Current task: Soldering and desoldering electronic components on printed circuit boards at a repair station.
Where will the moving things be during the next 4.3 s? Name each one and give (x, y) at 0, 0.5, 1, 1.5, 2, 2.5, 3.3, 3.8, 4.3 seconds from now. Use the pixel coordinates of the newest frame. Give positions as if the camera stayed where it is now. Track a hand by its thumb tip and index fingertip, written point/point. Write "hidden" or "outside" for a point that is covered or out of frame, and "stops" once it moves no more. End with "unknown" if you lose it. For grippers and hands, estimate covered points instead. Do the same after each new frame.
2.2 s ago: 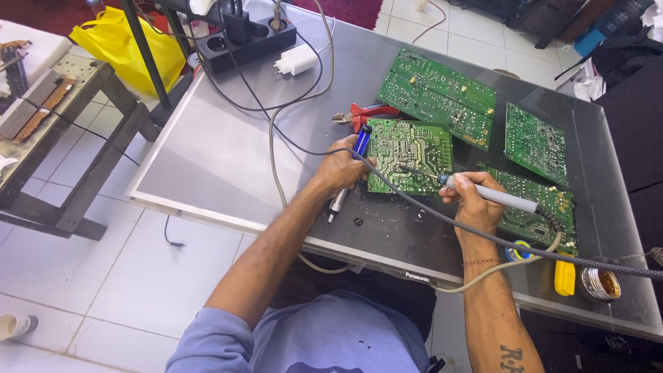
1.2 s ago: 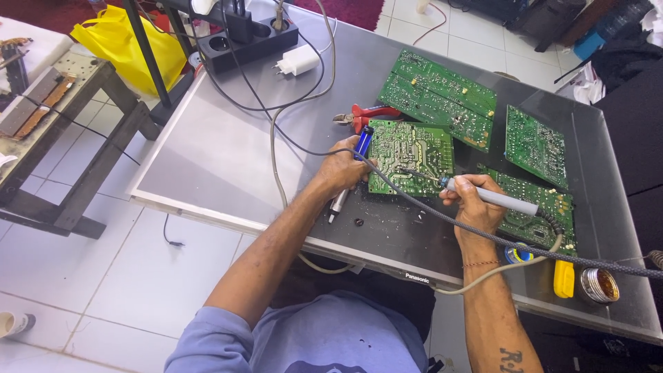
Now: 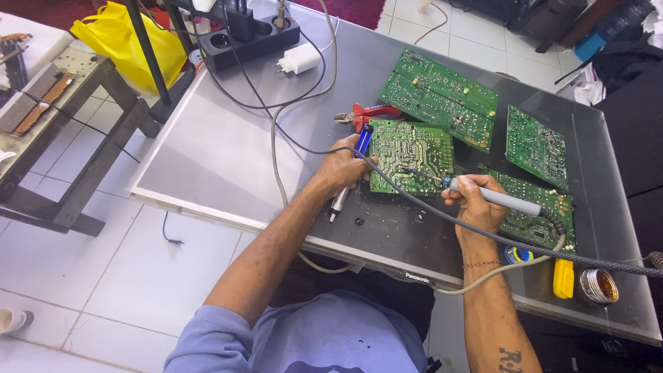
blue and silver desoldering pump: (350, 173) (349, 173) (350, 172) (383, 229) hidden hidden (347, 180) (346, 173) (346, 171)
left hand: (381, 159)/(374, 152) (381, 161)/(371, 154) (382, 156)/(367, 149) (431, 241)/(424, 234) (498, 301)/(517, 284) (463, 277)/(475, 265) (368, 185)/(363, 180) (375, 163)/(369, 158) (374, 161)/(367, 153)

